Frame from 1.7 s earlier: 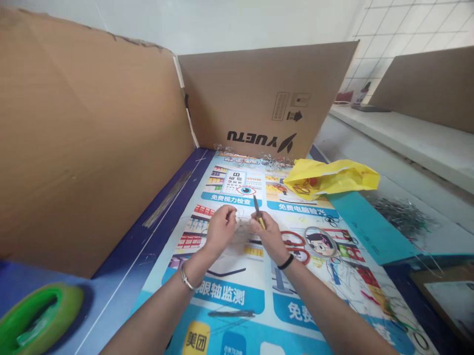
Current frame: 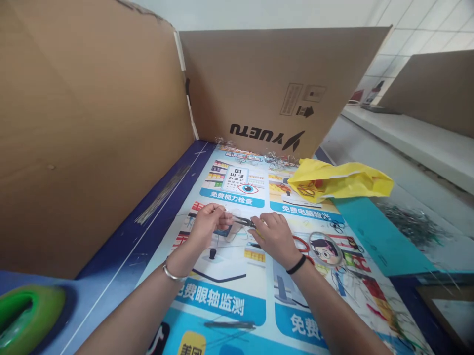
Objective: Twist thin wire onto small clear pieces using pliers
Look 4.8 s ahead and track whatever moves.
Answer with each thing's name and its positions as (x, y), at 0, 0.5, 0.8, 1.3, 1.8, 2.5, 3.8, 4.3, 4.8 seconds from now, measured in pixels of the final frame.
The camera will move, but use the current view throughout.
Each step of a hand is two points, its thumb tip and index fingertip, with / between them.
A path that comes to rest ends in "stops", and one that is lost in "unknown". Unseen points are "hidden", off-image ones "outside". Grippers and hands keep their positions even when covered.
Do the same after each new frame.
yellow-handled pliers: (248, 223) (246, 227) (247, 228) (247, 228) (247, 229) (248, 229) (243, 230) stops
left hand: (227, 207)/(225, 212) (230, 211)/(228, 217) (230, 212)/(228, 217) (231, 212)/(227, 218) (231, 213)/(228, 217) (230, 210)/(228, 214) (229, 211)/(227, 215) (233, 215)/(231, 218) (235, 216)/(232, 220)
right hand: (252, 230)/(252, 221) (254, 230)/(249, 222) (256, 229)/(248, 222) (258, 228)/(248, 223) (257, 229)/(248, 223) (251, 232)/(249, 225) (254, 231)/(246, 224) stops

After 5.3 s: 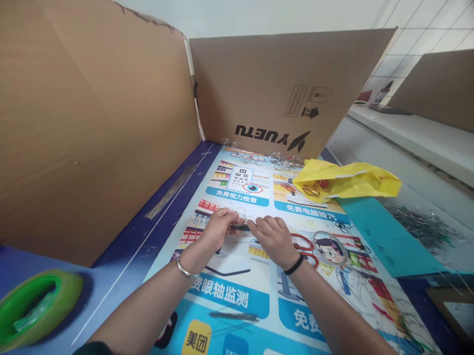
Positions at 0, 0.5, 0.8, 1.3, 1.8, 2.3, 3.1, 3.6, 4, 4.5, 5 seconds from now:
yellow-handled pliers: (247, 228) (247, 228) (248, 228) (249, 231) (248, 228) (249, 226) (262, 214) (261, 217) (257, 218) (255, 219) (252, 224)
left hand: (240, 213)/(237, 217) (239, 211)/(236, 216) (238, 212)/(238, 216) (238, 216)/(241, 221) (227, 202)/(229, 205) (217, 202)/(218, 200) (236, 219)/(238, 217) (207, 222)/(210, 226) (218, 226)/(220, 227) (220, 224)/(220, 226) (240, 227)/(242, 230)
right hand: (257, 229)/(248, 223) (254, 229)/(250, 224) (251, 232)/(250, 227) (250, 237)/(249, 235) (248, 234)/(247, 227) (250, 230)/(248, 224) (259, 219)/(259, 213) (257, 221)/(257, 215) (255, 223)/(254, 217) (253, 224)/(253, 218) (248, 232)/(249, 234)

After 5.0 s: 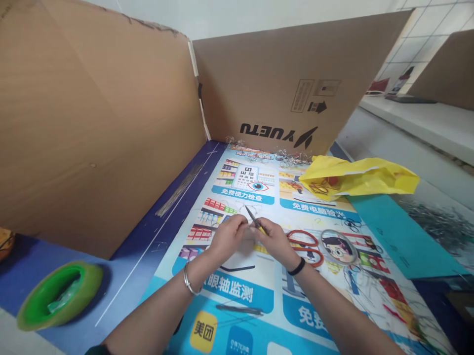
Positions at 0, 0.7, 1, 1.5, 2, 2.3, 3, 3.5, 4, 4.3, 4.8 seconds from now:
left hand: (244, 225)/(246, 227) (235, 210)/(233, 216) (229, 208)/(227, 212) (232, 211)/(229, 214) (233, 212)/(230, 216) (233, 212)/(229, 216) (233, 213)/(230, 216) (233, 213)/(229, 217) (233, 212)/(229, 217) (233, 211)/(229, 215) (235, 214)/(232, 218)
right hand: (252, 229)/(253, 231) (258, 225)/(258, 221) (262, 225)/(257, 220) (261, 226)/(253, 222) (260, 228)/(253, 223) (260, 228)/(252, 223) (260, 227)/(253, 223) (260, 227)/(253, 223) (260, 227)/(254, 223) (259, 227)/(255, 225) (256, 234)/(257, 233)

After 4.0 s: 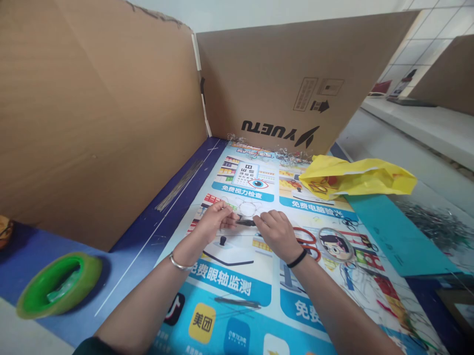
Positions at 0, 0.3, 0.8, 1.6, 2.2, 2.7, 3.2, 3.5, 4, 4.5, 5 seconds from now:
yellow-handled pliers: (252, 223) (253, 223) (252, 226) (253, 226) (251, 222) (247, 227) (247, 228) (247, 228) (247, 228) (247, 228) (249, 233)
left hand: (234, 208)/(229, 212) (234, 207)/(230, 211) (236, 210)/(233, 214) (237, 210)/(233, 214) (236, 208)/(231, 213) (240, 214)/(235, 217) (240, 215)/(235, 218) (239, 215)/(234, 219) (239, 216)/(235, 219) (237, 214)/(234, 219) (239, 220)/(240, 224)
right hand: (260, 223)/(254, 219) (259, 223)/(255, 221) (256, 230)/(257, 230) (257, 229)/(255, 227) (259, 223)/(254, 219) (256, 227)/(249, 223) (256, 227)/(250, 223) (256, 227)/(249, 224) (255, 227)/(250, 224) (254, 229)/(250, 228) (252, 235)/(251, 236)

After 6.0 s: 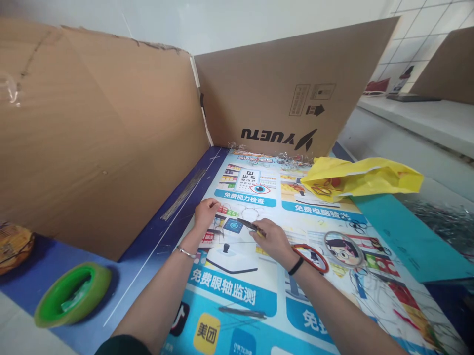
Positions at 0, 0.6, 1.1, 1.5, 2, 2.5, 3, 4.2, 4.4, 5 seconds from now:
left hand: (218, 204)/(219, 207) (209, 206)/(212, 205) (205, 221)/(205, 222) (205, 221)/(208, 221) (212, 216)/(214, 216) (238, 226)/(240, 223) (244, 234)/(248, 230) (238, 217)/(236, 220) stops
right hand: (252, 232)/(251, 228) (254, 233)/(253, 226) (253, 235)/(251, 228) (253, 235)/(251, 228) (250, 236)/(250, 230) (249, 234)/(249, 222) (249, 239)/(251, 242) (262, 229)/(256, 225) stops

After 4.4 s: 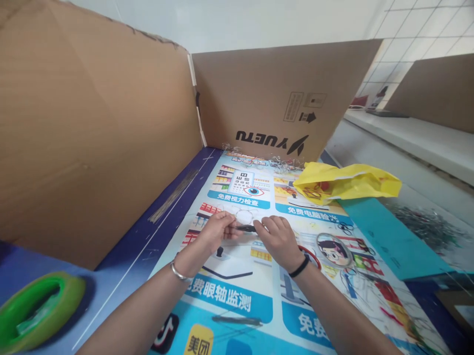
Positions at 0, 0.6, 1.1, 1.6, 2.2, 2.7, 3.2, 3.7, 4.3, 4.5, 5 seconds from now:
yellow-handled pliers: (252, 229) (250, 232) (250, 231) (252, 234) (251, 228) (243, 235) (244, 234) (244, 235) (243, 234) (244, 236) (247, 239)
left hand: (237, 216)/(234, 220) (235, 218)/(233, 223) (233, 216)/(230, 220) (233, 217)/(232, 221) (234, 214)/(230, 219) (238, 218)/(235, 223) (237, 218)/(236, 223) (238, 220)/(237, 223) (236, 218)/(235, 223) (237, 221)/(238, 226) (237, 226)/(241, 231)
right hand: (260, 228)/(254, 224) (261, 231)/(252, 226) (258, 231)/(252, 225) (252, 239)/(253, 239) (255, 231)/(252, 225) (253, 234)/(246, 228) (253, 234)/(246, 228) (253, 235)/(245, 229) (251, 236)/(246, 231) (251, 238)/(248, 236) (249, 243)/(247, 238)

